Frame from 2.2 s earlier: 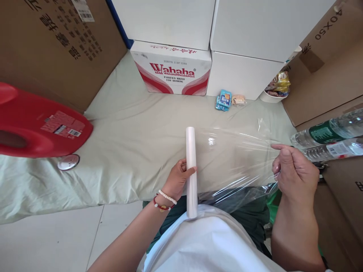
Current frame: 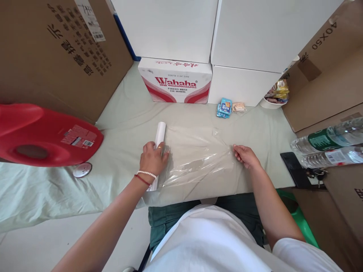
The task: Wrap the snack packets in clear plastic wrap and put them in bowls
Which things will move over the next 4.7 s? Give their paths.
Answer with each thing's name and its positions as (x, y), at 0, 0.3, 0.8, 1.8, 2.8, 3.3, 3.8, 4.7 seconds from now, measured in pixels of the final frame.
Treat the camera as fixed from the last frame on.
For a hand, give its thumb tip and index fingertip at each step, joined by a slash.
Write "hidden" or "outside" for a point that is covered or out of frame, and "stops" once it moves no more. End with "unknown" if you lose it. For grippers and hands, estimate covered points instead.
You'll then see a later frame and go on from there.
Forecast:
blue snack packet with orange picture: (226, 106) (226, 106) (226, 106) (229, 104) (200, 149) stops
left hand: (167, 151)/(162, 143) (213, 179)/(217, 167) (224, 205)/(230, 194) (223, 182)/(225, 168) stops
right hand: (233, 143)/(235, 150) (219, 135)/(215, 132) (220, 129)/(215, 127) (227, 107)/(231, 106) (210, 140)/(203, 137) unknown

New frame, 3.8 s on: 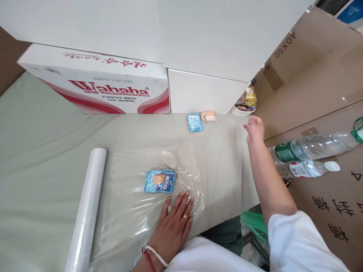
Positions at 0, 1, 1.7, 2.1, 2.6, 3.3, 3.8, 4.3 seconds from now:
white roll of plastic wrap: (88, 208) (88, 208) (86, 210) (106, 194) (97, 197) (93, 199) (90, 200) (96, 201)
clear plastic wrap sheet: (152, 200) (152, 200) (152, 204) (154, 198) (154, 198) (159, 188) (156, 193) (162, 193)
blue snack packet with orange picture: (160, 181) (160, 181) (160, 181) (156, 185) (143, 196) (127, 224) stops
left hand: (192, 218)/(196, 200) (191, 218)/(195, 199) (71, 240)/(84, 226) (100, 212)/(88, 205) (88, 216)/(86, 211) (86, 215)/(84, 209) (89, 215)/(85, 210) (83, 213)/(84, 211)
right hand: (251, 116)/(249, 116) (223, 135)/(215, 137) (190, 191)/(184, 185) (164, 189)/(154, 179) (162, 189)/(160, 172) (180, 153)/(180, 142) (198, 205)/(193, 187) (209, 220)/(201, 206)

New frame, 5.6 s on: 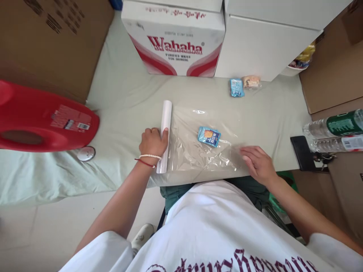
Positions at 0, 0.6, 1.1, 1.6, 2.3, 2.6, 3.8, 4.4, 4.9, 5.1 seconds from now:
white roll of plastic wrap: (164, 136) (163, 136) (156, 136) (117, 149) (96, 148) (97, 151) stops
left hand: (166, 129)/(160, 134) (166, 129)/(161, 131) (156, 127)/(153, 132) (124, 143)/(113, 143) (102, 142)/(90, 139) (124, 141)/(122, 132) (188, 154)/(183, 148) (168, 168)/(168, 171) (195, 143)/(196, 131) (181, 144)/(180, 133)
right hand: (243, 158)/(235, 153) (184, 139)/(185, 123) (186, 138)/(186, 125) (187, 139)/(185, 124) (188, 139)/(186, 124) (187, 138)/(186, 125) (186, 138)/(185, 124) (186, 137)/(185, 124) (190, 137)/(185, 125) (186, 138)/(185, 125)

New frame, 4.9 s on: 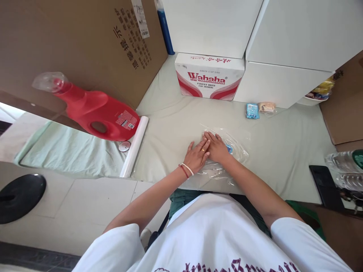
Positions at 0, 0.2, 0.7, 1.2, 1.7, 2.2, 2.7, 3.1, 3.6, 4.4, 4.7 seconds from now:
left hand: (209, 152)/(211, 142) (196, 151)/(197, 142) (205, 138)/(206, 130) (203, 144)/(203, 133) (203, 144)/(203, 133) (203, 144)/(203, 133) (203, 144)/(203, 133) (203, 144)/(204, 133) (203, 144)/(203, 133) stops
right hand: (205, 147)/(203, 136) (201, 147)/(202, 136) (203, 148)/(202, 138) (207, 190)/(199, 181) (201, 196)/(196, 194) (197, 176)/(198, 173) (201, 172)/(200, 167) (203, 176)/(199, 177) (205, 162)/(206, 157) (191, 183)/(191, 183) (217, 180)/(213, 167)

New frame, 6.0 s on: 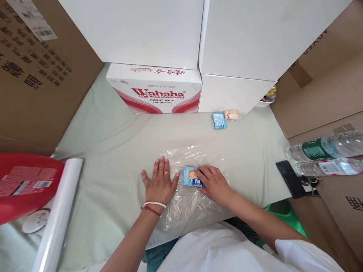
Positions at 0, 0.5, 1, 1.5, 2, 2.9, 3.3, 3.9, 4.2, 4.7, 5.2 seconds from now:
clear plastic wrap sheet: (193, 185) (195, 183) (196, 182) (195, 184) (193, 184) (194, 184) (194, 183) (198, 178) (198, 182) (195, 177) (197, 176)
blue snack packet with orange picture: (194, 177) (193, 175) (197, 165) (231, 153) (259, 141) (240, 149) (231, 106) (222, 113) stops
right hand: (199, 188)/(192, 172) (194, 187)/(192, 169) (195, 170)/(196, 158) (235, 149)/(232, 149) (253, 141)/(259, 137) (241, 147)/(245, 147) (229, 105)/(228, 108) (210, 128)/(212, 124) (211, 164)/(210, 152) (218, 165)/(215, 153) (224, 197)/(221, 177)

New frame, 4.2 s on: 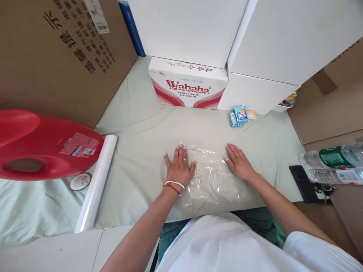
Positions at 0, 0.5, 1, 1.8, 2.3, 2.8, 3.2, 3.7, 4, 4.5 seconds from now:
left hand: (193, 161)/(186, 148) (194, 161)/(185, 148) (194, 160)/(186, 147) (195, 161)/(187, 148) (196, 161)/(187, 147) (193, 160)/(187, 148) (185, 157)/(187, 146) (161, 130)/(157, 124) (132, 92)/(130, 81) (137, 97)/(138, 94)
right hand: (226, 158)/(225, 147) (233, 160)/(229, 149) (237, 189)/(236, 169) (204, 192)/(193, 181) (199, 208)/(189, 202) (205, 197)/(203, 195) (183, 190)/(182, 178) (174, 201)/(171, 184) stops

